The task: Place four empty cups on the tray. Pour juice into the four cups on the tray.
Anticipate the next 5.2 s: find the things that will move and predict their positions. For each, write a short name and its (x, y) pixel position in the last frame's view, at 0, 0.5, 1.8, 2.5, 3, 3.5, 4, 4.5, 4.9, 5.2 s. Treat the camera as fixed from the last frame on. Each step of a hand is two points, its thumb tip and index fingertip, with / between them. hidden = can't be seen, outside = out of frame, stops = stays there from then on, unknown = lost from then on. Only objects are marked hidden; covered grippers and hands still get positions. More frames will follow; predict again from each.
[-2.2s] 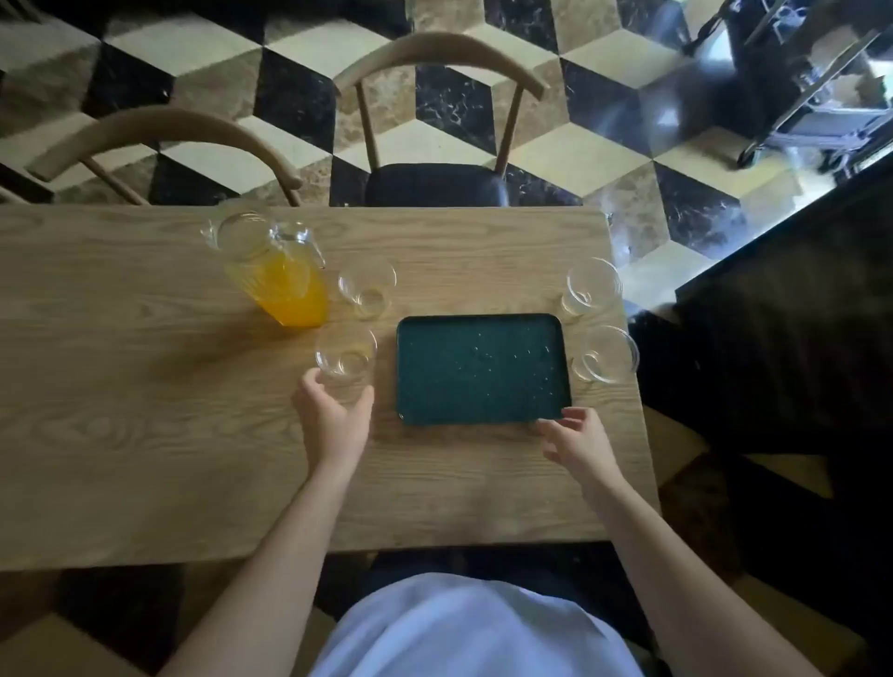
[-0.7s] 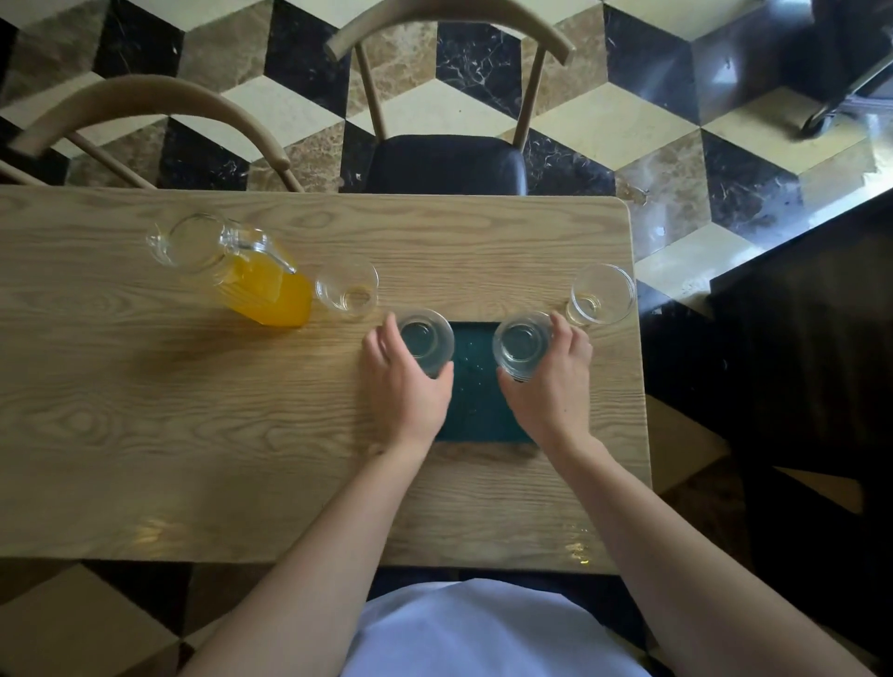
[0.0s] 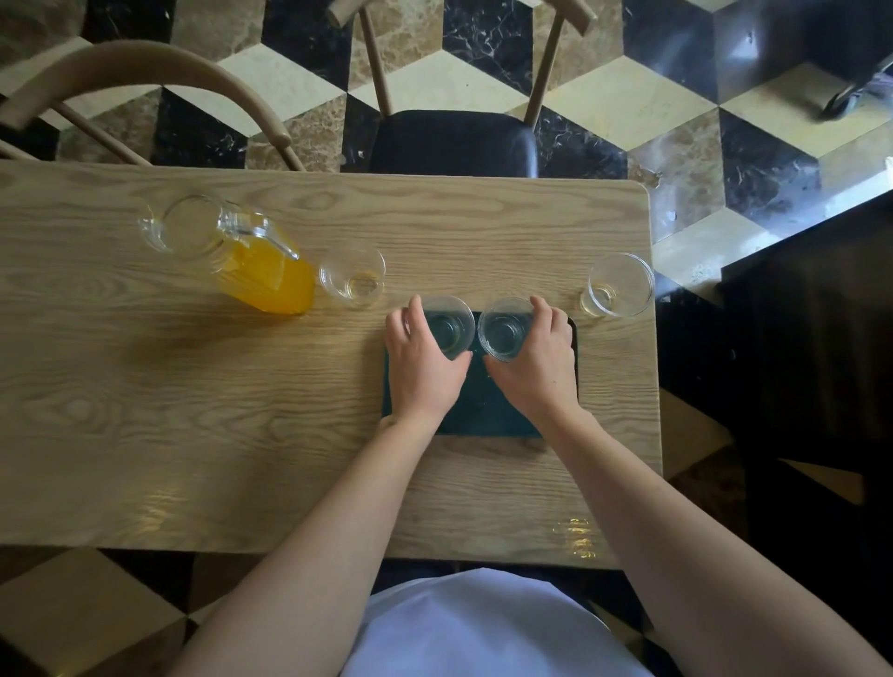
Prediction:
clear plastic cup: (353, 276) (353, 276) (392, 277) (445, 424) (447, 413) stops
clear plastic cup: (615, 289) (615, 289) (609, 286) (522, 417) (514, 416) (510, 417) (504, 430) stops
ribbed glass pitcher: (237, 257) (237, 257) (237, 257) (237, 257) (237, 257) (237, 257) (237, 257) (237, 257) (230, 256) (211, 274)
left hand: (469, 354)/(413, 301) (374, 295)/(310, 295) (438, 309)/(349, 247) (469, 459)/(418, 389) (469, 446)/(423, 378) (475, 444)/(425, 370) (261, 371)/(272, 356) (143, 288)/(196, 269) (150, 271)/(194, 262) (140, 288)/(169, 272)
right hand: (489, 355)/(538, 296) (551, 354)/(613, 291) (569, 311)/(650, 245) (495, 449)/(545, 376) (496, 444)/(536, 374) (490, 446)/(532, 378) (409, 375)/(428, 328) (271, 250)/(277, 217) (253, 240)/(257, 230) (229, 258)/(229, 253)

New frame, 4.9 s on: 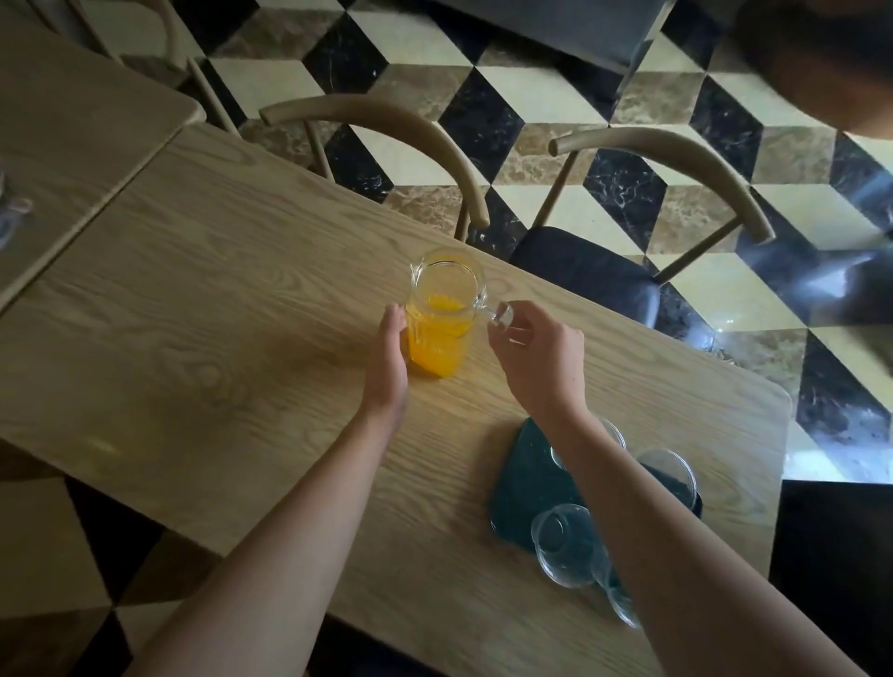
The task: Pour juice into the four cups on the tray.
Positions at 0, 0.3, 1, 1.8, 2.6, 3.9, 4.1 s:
ribbed glass pitcher: (442, 315) (430, 328) (434, 317) (702, 492) outside outside outside
left hand: (389, 307)/(406, 306) (381, 320)/(409, 316) (470, 360)/(408, 318) (770, 578)/(665, 470) outside outside outside
right hand: (496, 322)/(498, 313) (477, 331)/(479, 328) (503, 318)/(497, 317) outside outside outside outside

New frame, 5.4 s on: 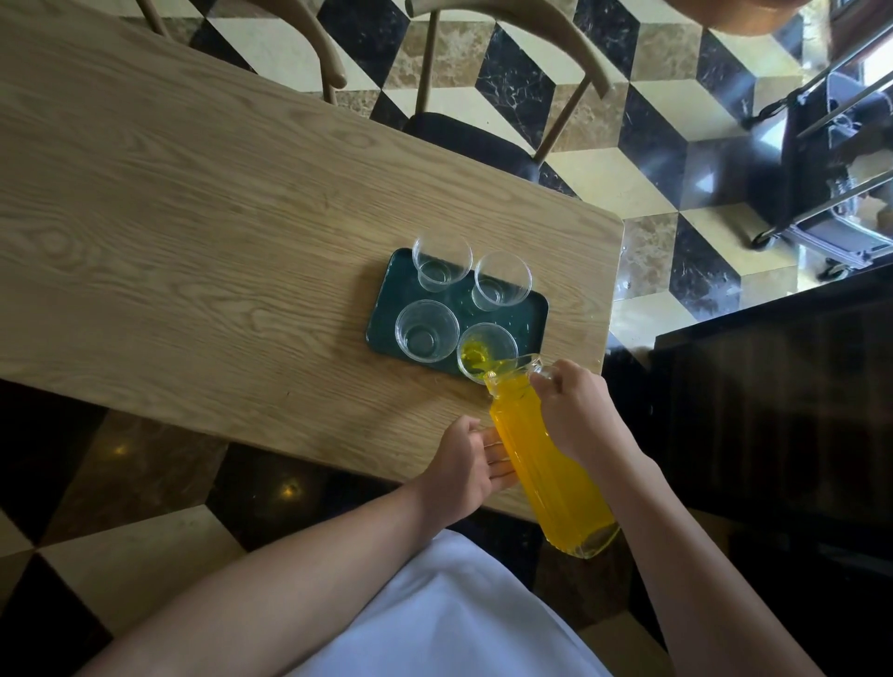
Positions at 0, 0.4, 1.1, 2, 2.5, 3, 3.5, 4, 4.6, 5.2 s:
ribbed glass pitcher: (548, 458) (553, 459) (554, 454) (541, 428) (585, 360) (594, 322) (595, 329) stops
left hand: (482, 428)/(523, 437) (484, 426)/(524, 436) (488, 429)/(526, 432) (485, 388)/(505, 394) (523, 331)/(538, 342) (524, 307)/(551, 318) (525, 317)/(558, 325) (519, 320)/(553, 328) (520, 323)/(555, 328) (524, 326)/(557, 330)
right hand: (536, 367)/(537, 387) (538, 367)/(541, 387) (537, 359)/(541, 378) (562, 363)/(558, 377) (619, 333)/(617, 337) (596, 263)/(607, 279) (572, 261)/(587, 276) (559, 260)/(575, 273) (549, 259)/(567, 269) (549, 258)/(565, 270)

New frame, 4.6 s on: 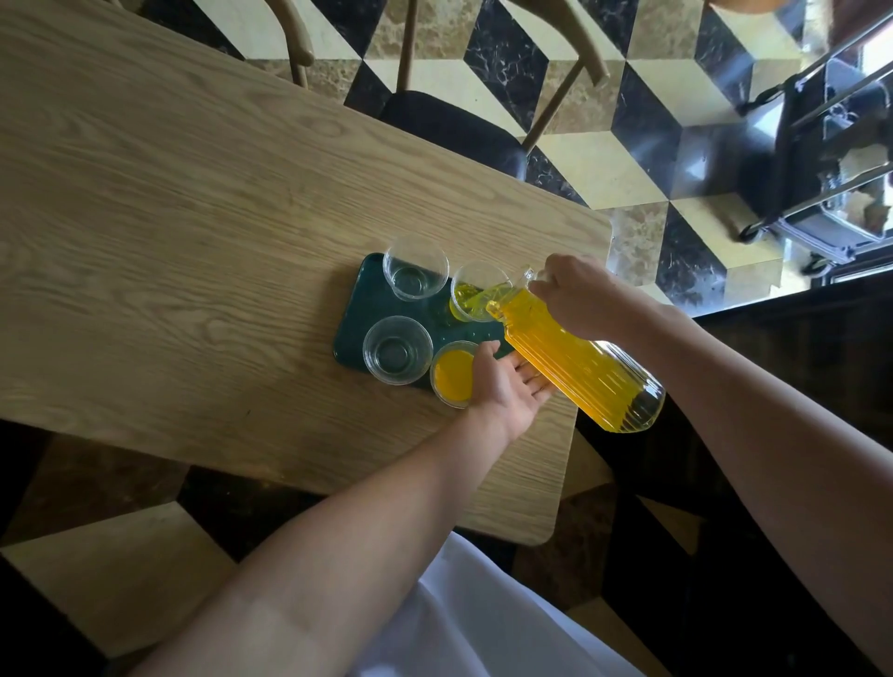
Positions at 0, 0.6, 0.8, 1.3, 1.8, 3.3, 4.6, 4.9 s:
ribbed glass pitcher: (575, 359) (576, 359) (578, 355) (585, 348) (596, 337) (513, 329) (512, 320) (508, 319)
left hand: (500, 342)/(536, 345) (504, 345)/(538, 348) (504, 343)/(540, 345) (508, 333)/(545, 336) (521, 330)/(545, 332) (442, 324)/(480, 321) stops
right hand: (531, 278)/(550, 289) (531, 277)/(549, 290) (531, 273)/(552, 288) (538, 260)/(557, 273) (574, 241)/(596, 268) (481, 247)/(497, 264) (453, 243)/(474, 257) (451, 240)/(470, 255)

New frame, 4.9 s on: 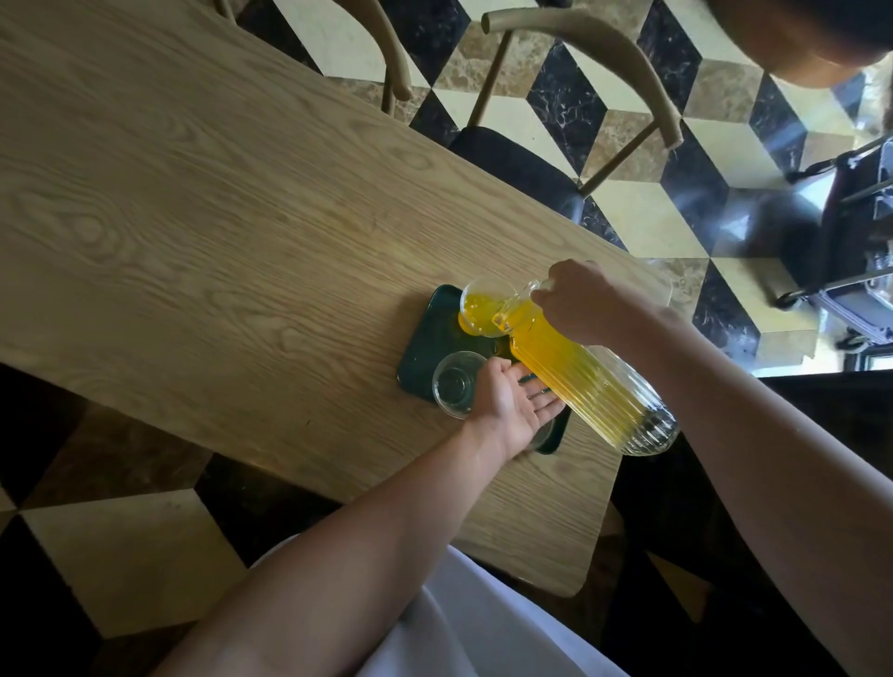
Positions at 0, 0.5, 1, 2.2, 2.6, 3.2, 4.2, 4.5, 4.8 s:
ribbed glass pitcher: (585, 374) (587, 374) (580, 373) (560, 484) (547, 489) (540, 492) (539, 484) stops
left hand: (507, 363)/(541, 363) (506, 361)/(531, 367) (508, 360)/(536, 355) (488, 451)/(514, 438) (477, 458)/(500, 447) (473, 466)/(494, 460) (472, 467)/(487, 460) (468, 464)/(488, 458) (469, 460)/(495, 455)
right hand: (538, 291)/(554, 307) (539, 287)/(554, 303) (547, 284)/(556, 298) (543, 390)/(558, 405) (534, 397)/(537, 397) (517, 393)/(516, 404) (523, 388)/(511, 394) (513, 380)/(517, 395) (519, 379)/(519, 396)

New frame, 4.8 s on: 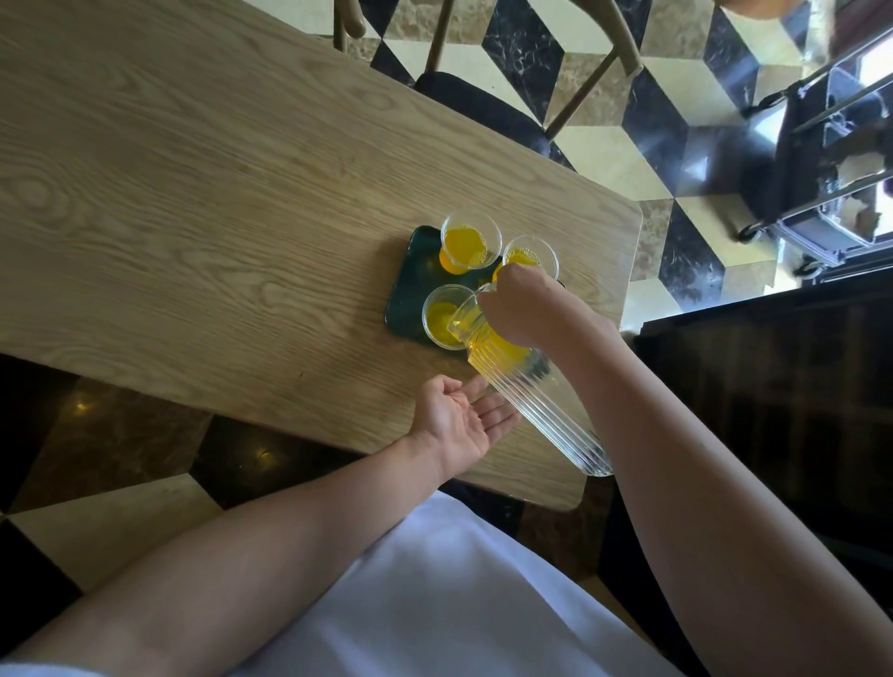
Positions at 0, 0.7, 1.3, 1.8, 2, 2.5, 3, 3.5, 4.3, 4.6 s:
ribbed glass pitcher: (537, 389) (533, 366) (540, 363) (575, 370) (602, 372) (557, 376) (543, 390) (400, 314) (298, 68) (300, 76)
left hand: (466, 386)/(490, 382) (480, 383)/(499, 365) (488, 385)/(514, 370) (481, 385)/(506, 364) (486, 383)/(507, 377) (473, 385)/(505, 377) (474, 391)/(506, 370) (304, 283)/(329, 280) (224, 66)/(242, 53) (244, 130)/(255, 102)
right hand: (508, 296)/(510, 313) (481, 287)/(484, 294) (480, 289)/(481, 291) (474, 301)/(471, 305) (486, 290)/(487, 297) (491, 287)/(493, 302) (498, 294)/(498, 307) (372, 162)/(390, 194) (382, 54)/(387, 88) (361, 44)/(367, 67)

